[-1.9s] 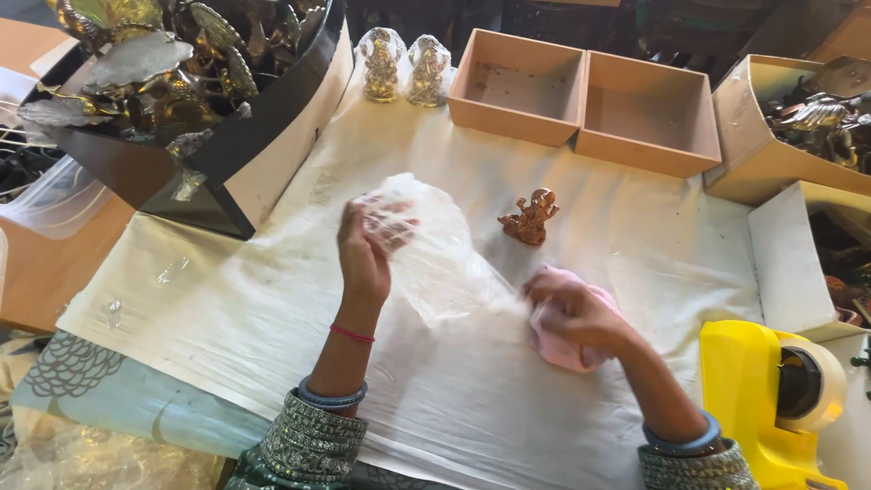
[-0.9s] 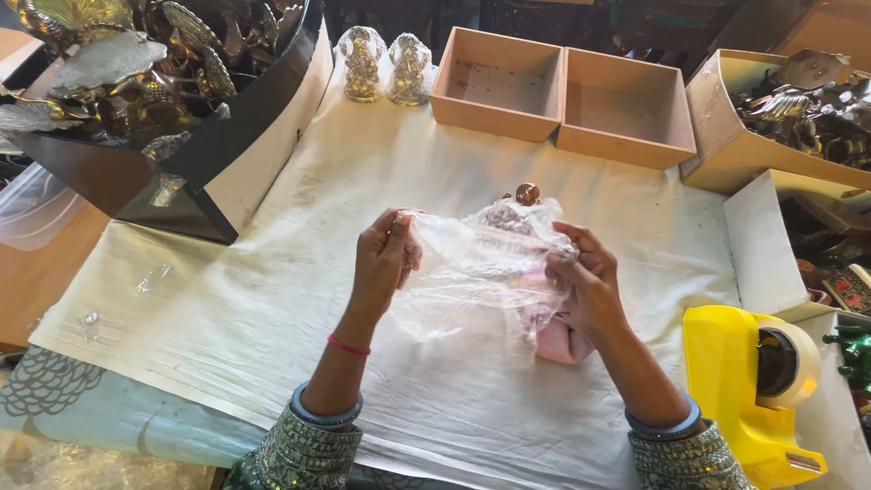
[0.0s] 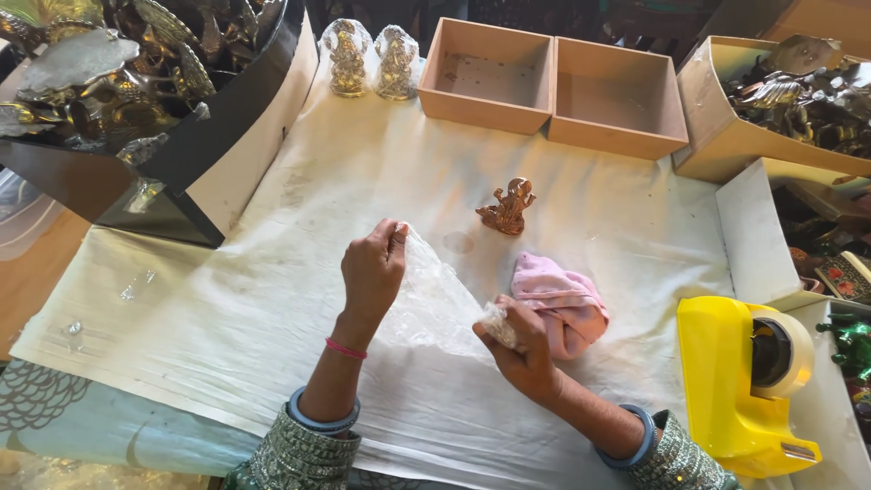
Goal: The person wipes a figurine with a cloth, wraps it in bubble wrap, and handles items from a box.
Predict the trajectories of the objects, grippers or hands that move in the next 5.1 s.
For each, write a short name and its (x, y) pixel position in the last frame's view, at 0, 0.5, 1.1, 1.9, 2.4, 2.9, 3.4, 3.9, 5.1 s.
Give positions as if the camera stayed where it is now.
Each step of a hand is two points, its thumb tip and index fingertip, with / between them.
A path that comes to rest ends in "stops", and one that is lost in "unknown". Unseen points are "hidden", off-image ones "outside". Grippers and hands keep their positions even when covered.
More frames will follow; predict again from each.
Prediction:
clear bubble wrap sheet: (435, 302) (463, 296) (469, 311) (431, 256) (434, 262) (451, 260) (447, 272) (453, 274) (518, 208)
pink cloth: (561, 304) (561, 304) (561, 304) (555, 315) (568, 289) (587, 299) stops
left hand: (403, 224)/(403, 233) (409, 250)/(422, 217) (455, 275)/(432, 218) (355, 212)/(357, 220) (371, 217)/(390, 230) (380, 223)/(399, 232) (355, 220)/(370, 224) (360, 226)/(383, 223) (496, 207)/(523, 174)
right hand: (474, 329)/(493, 304) (497, 293)/(502, 275) (510, 283)/(507, 262) (513, 274)/(509, 256) (486, 294)/(514, 229) (531, 255)/(528, 249) (530, 258)/(530, 246) (517, 282)/(522, 227) (517, 211)/(540, 169)

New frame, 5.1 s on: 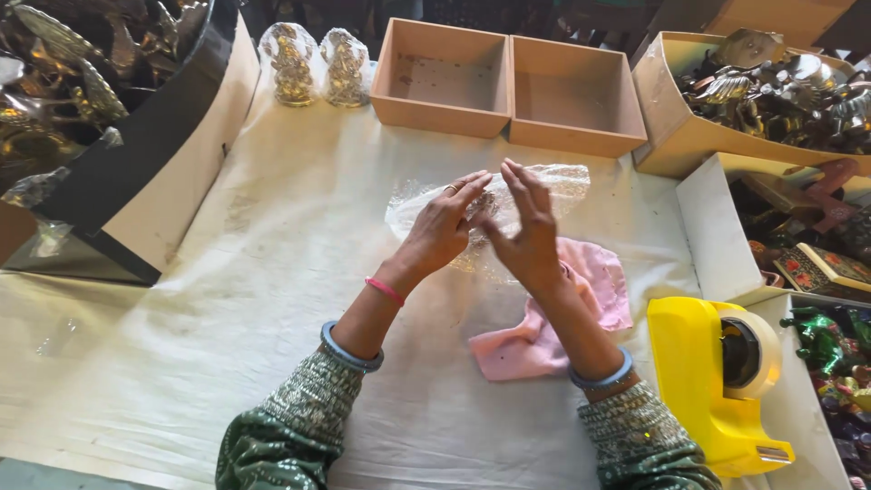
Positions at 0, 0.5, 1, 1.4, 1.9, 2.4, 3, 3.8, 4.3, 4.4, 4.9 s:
copper-colored deity figurine: (479, 211) (479, 211) (484, 211) (478, 215) (477, 203) (456, 237) (466, 259) (457, 267) (404, 244) (401, 243) (442, 262)
clear bubble wrap sheet: (487, 211) (480, 220) (486, 223) (479, 217) (477, 203) (455, 236) (465, 258) (457, 272) (409, 251) (404, 251) (442, 265)
left hand: (464, 211)/(490, 175) (421, 208)/(431, 171) (488, 237)/(491, 169) (469, 251)/(468, 194) (471, 241)/(461, 208) (455, 267)/(445, 249) (456, 305)/(448, 263) (454, 308)/(442, 273) (414, 277)/(408, 266) (409, 273)/(402, 259) (433, 294)/(434, 270)
right hand: (486, 214)/(507, 170) (485, 261)/(509, 183) (489, 238)/(496, 152) (483, 250)/(485, 194) (476, 239)/(481, 212) (455, 282)/(470, 255) (478, 282)/(484, 252) (477, 296)/(471, 265) (460, 305)/(467, 280) (455, 314)/(451, 293) (440, 313)/(468, 255)

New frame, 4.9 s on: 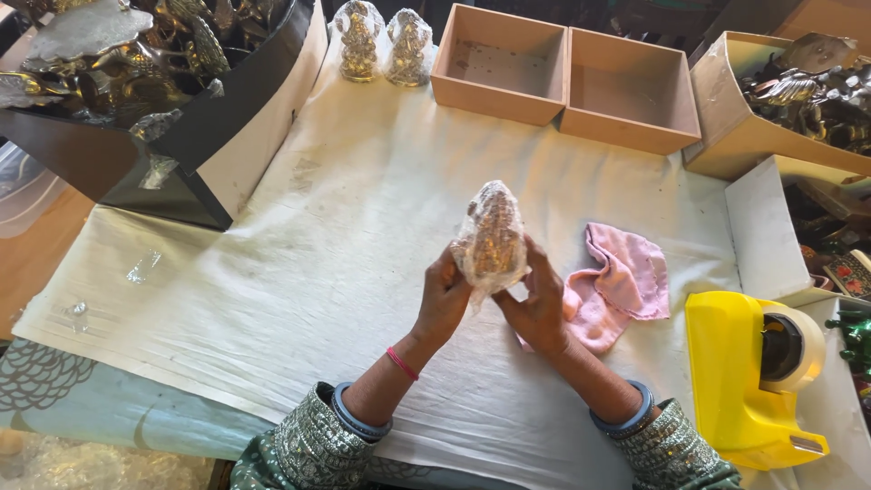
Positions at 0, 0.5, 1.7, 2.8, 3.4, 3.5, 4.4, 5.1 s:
copper-colored deity figurine: (493, 237) (502, 239) (483, 230) (489, 254) (481, 266) (482, 266) (487, 255) (487, 250)
clear bubble wrap sheet: (491, 241) (502, 239) (483, 232) (489, 254) (481, 264) (482, 265) (487, 255) (487, 250)
left hand: (479, 267)/(482, 245) (501, 284)/(502, 258) (475, 267)/(476, 242) (494, 281)/(460, 252) (473, 283)/(487, 248) (472, 285)/(488, 254) (469, 265)/(468, 257) (475, 284)/(471, 240)
right hand: (485, 285)/(518, 232) (510, 277)/(524, 247) (515, 276)/(512, 237) (504, 269)/(502, 245) (486, 294)/(479, 261) (481, 293)/(479, 263) (491, 283)/(502, 268) (489, 290)/(501, 268)

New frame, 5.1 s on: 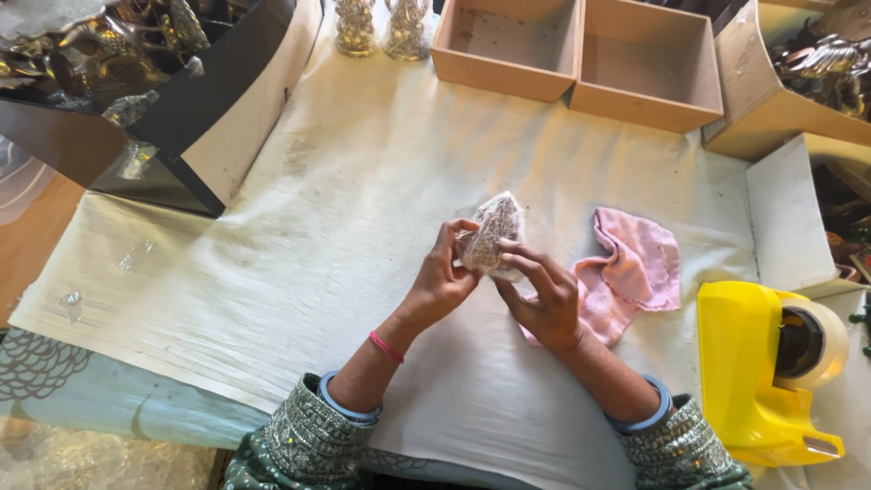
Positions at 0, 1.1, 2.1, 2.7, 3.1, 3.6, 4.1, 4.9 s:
copper-colored deity figurine: (493, 237) (482, 240) (482, 245) (487, 238) (483, 226) (497, 228) (513, 265) (475, 278)
clear bubble wrap sheet: (493, 237) (484, 240) (484, 245) (489, 238) (486, 226) (497, 228) (513, 265) (475, 278)
left hand: (480, 272)/(476, 226) (473, 245)/(483, 244) (473, 250)/(483, 251) (487, 262)/(493, 254) (485, 260)/(482, 235) (450, 229)/(471, 215) (493, 269)/(494, 234) (472, 250)/(480, 266)
right hand: (493, 278)/(506, 256) (492, 271)/(507, 225) (489, 278)/(504, 228) (504, 267)/(517, 241) (502, 272)/(524, 212) (501, 265)/(507, 240) (500, 270)/(506, 228) (487, 297)/(486, 263)

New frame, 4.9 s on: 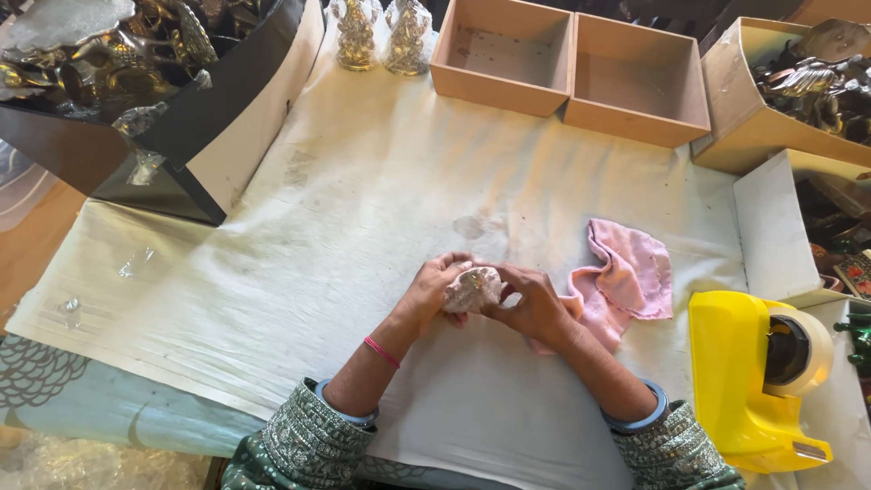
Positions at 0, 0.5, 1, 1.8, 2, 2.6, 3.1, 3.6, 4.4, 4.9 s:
copper-colored deity figurine: (474, 290) (493, 254) (493, 253) (495, 246) (490, 244) (479, 244) (506, 226) (528, 202) (479, 137) (366, 69)
clear bubble wrap sheet: (474, 290) (493, 254) (492, 253) (495, 248) (490, 244) (479, 244) (504, 226) (526, 202) (476, 138) (365, 69)
left hand: (471, 262)/(478, 278) (491, 271)/(487, 259) (481, 271)/(487, 261) (475, 251)/(486, 239) (466, 248)/(478, 243) (458, 248)/(470, 240) (441, 231)/(461, 239) (498, 218)/(502, 231) (432, 202)/(456, 200) (448, 210)/(466, 204)
right hand: (485, 309)/(484, 275) (490, 292)/(492, 282) (495, 289)/(490, 265) (507, 271)/(494, 259) (517, 255)/(498, 244) (498, 261)/(498, 240) (503, 258)/(502, 244) (527, 232)/(526, 216) (473, 169)/(476, 156) (362, 97)/(373, 83)

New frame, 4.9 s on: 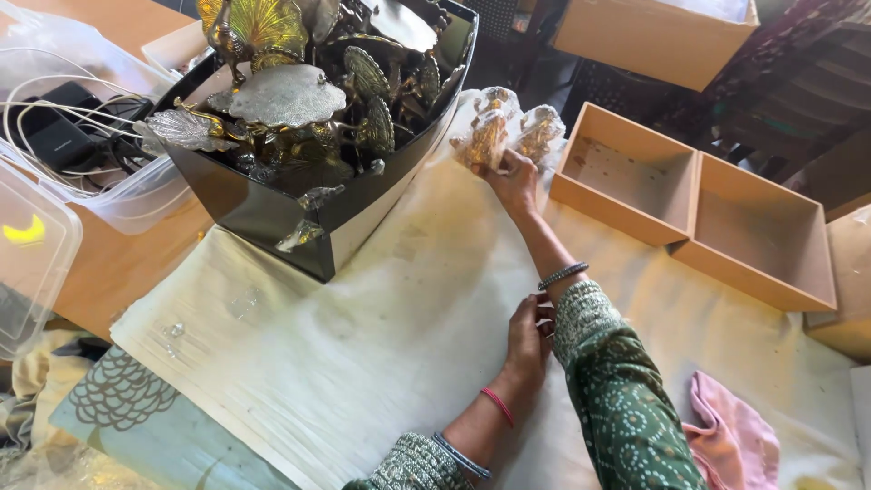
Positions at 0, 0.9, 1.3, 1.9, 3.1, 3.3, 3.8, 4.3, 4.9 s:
copper-colored deity figurine: (486, 142) (475, 141) (513, 156) (478, 149) (476, 138) (470, 139) (469, 150) (510, 160) (520, 158)
clear bubble wrap sheet: (485, 142) (473, 141) (512, 156) (477, 150) (475, 138) (468, 139) (468, 150) (509, 160) (518, 158)
left hand: (531, 298)/(551, 296) (540, 300)/(552, 294) (554, 306)/(564, 317) (554, 303)/(565, 307) (545, 297)/(554, 294) (544, 297)/(554, 295) (544, 300)/(554, 298) (560, 308)/(568, 311) (557, 305)/(564, 310)
right hand: (474, 166)/(487, 155) (470, 165)/(482, 146) (504, 179)/(517, 167) (474, 175)/(486, 159) (473, 162)/(486, 152) (469, 165)/(481, 146) (467, 175)/(479, 156) (503, 184)/(520, 177) (511, 181)/(527, 176)

